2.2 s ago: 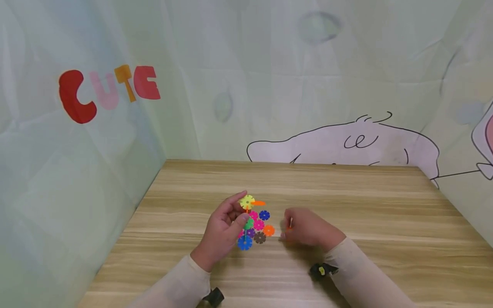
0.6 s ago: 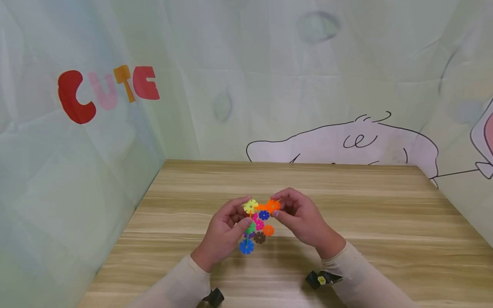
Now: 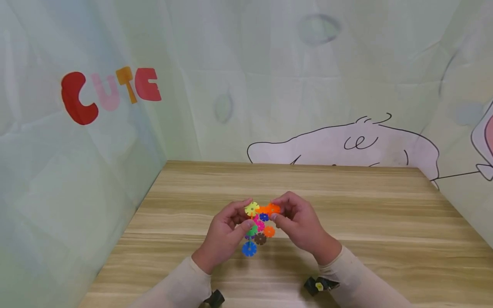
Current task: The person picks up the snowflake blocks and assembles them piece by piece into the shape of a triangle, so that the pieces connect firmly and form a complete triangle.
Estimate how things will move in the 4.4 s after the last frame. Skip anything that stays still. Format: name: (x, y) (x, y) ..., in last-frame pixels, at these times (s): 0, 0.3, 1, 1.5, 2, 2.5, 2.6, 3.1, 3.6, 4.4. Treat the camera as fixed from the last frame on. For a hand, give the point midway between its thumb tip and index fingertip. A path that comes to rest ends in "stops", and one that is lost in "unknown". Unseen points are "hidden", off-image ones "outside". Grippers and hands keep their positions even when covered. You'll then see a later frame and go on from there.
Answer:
multicolored snowflake block assembly: (252, 225) (251, 225) (248, 221) (247, 222) (247, 221) (247, 221) (247, 221) (247, 222) (248, 223) (244, 231)
orange snowflake block: (273, 210) (271, 209) (266, 204) (267, 205) (265, 204) (265, 203) (264, 203) (266, 205) (265, 207) (258, 216)
orange snowflake block: (270, 232) (270, 232) (269, 232) (277, 241) (274, 224) (277, 205) (278, 204) (278, 204) (277, 207) (270, 216)
right hand: (261, 209) (260, 208) (260, 231) (268, 240) (263, 223) (264, 204) (265, 203) (266, 204) (264, 209) (258, 217)

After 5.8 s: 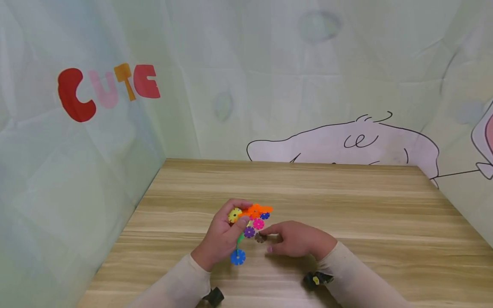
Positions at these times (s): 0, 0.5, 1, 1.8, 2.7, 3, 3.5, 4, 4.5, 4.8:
brown snowflake block: (260, 237) (271, 242) (274, 243) (275, 206) stops
dark blue snowflake block: (265, 216) (265, 216) (265, 216) (265, 216) (265, 216) (265, 216) (266, 218) (278, 231) (284, 235) (285, 233)
right hand: (254, 242) (262, 244) (266, 238) (265, 204) (265, 206) (259, 221) (260, 226) (267, 233) (274, 236) (275, 233)

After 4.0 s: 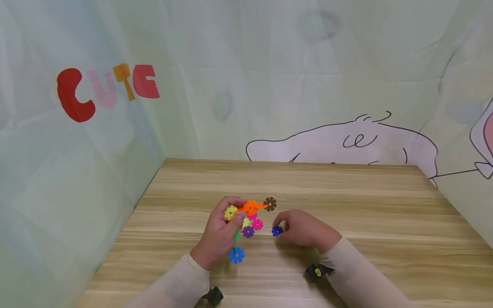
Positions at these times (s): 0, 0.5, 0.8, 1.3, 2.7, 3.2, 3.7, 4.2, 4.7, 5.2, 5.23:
multicolored snowflake block assembly: (240, 226) (240, 226) (240, 226) (238, 225) (238, 227) (238, 227) (239, 226) (239, 226) (240, 224) (244, 212) (244, 211)
dark blue snowflake block: (277, 231) (283, 235) (284, 233) (283, 204) (280, 209) (281, 209) (279, 207) (282, 207) (281, 209) (287, 207) (287, 207)
left hand: (237, 206) (238, 207) (237, 207) (235, 206) (235, 209) (236, 210) (236, 208) (237, 206) (235, 203) (227, 200) (227, 201)
right hand: (266, 233) (273, 236) (274, 233) (270, 204) (266, 210) (267, 210) (266, 207) (258, 206) (256, 211) (260, 204) (259, 204)

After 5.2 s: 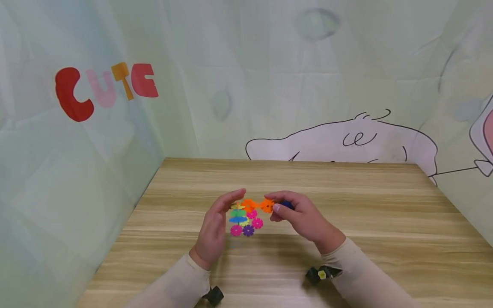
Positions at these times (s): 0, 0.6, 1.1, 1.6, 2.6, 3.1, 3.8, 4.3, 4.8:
multicolored snowflake block assembly: (243, 210) (238, 218) (234, 224) (238, 230) (231, 233) stops
orange snowflake block: (257, 205) (251, 220) (248, 228) (249, 238) (239, 243) (235, 240) (239, 240) stops
orange snowflake block: (267, 205) (261, 220) (259, 227) (259, 240) (248, 246) (246, 244) (249, 244) stops
brown snowflake block: hidden hidden hidden (268, 240) (258, 248) (254, 246) (258, 246) (258, 245) (259, 249)
dark blue snowflake block: (287, 205) (281, 218) (275, 230) (277, 242) (267, 253) (263, 250) (266, 249) (267, 248) (268, 252)
pink snowflake block: (257, 223) (257, 223) (257, 223) (257, 223) (254, 223) (254, 209) (244, 195) stops
left hand: (226, 200) (227, 197) (217, 193) (227, 195) (223, 195) (220, 192) (225, 196) stops
right hand: (259, 203) (252, 212) (251, 221) (257, 214) (248, 222) (244, 211) (234, 197) (232, 200) (232, 200)

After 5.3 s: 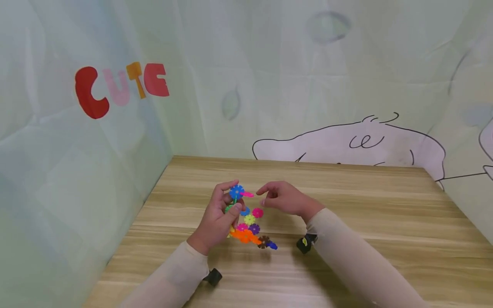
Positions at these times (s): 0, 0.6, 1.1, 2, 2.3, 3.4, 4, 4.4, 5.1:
pink snowflake block: (257, 213) (258, 213) (261, 209) (261, 190) (257, 193) (252, 194) stops
purple snowflake block: (254, 228) (254, 228) (254, 228) (254, 228) (254, 228) (254, 228) (259, 231) (262, 230) (267, 227)
right hand: (249, 198) (249, 213) (250, 208) (250, 190) (247, 192) (250, 209) (251, 229) (251, 232) (254, 228)

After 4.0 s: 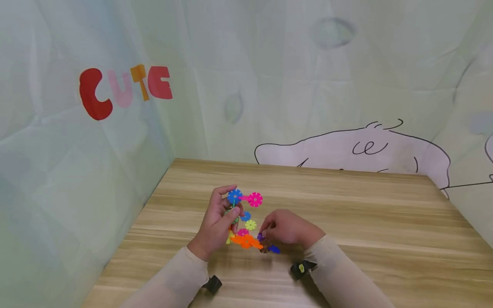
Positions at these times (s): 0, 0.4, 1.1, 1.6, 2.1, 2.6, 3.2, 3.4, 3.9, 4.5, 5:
pink snowflake block: (245, 198) (245, 198) (244, 198) (243, 196) (240, 200) (239, 204) stops
pink snowflake block: (255, 199) (255, 199) (255, 199) (253, 197) (250, 200) (250, 205) stops
purple snowflake block: (260, 236) (263, 236) (268, 232) (267, 199) (264, 201) (263, 205) stops
pink snowflake block: (243, 233) (243, 233) (243, 233) (243, 233) (243, 233) (243, 233) (243, 233) (243, 233) (243, 233) (243, 233) (264, 233)
left hand: (229, 196) (229, 196) (229, 195) (227, 194) (225, 197) (226, 202) (236, 207) stops
right hand: (252, 235) (252, 237) (255, 233) (254, 199) (252, 200) (251, 206) (249, 211) (249, 211) (252, 199) (241, 234) (255, 230)

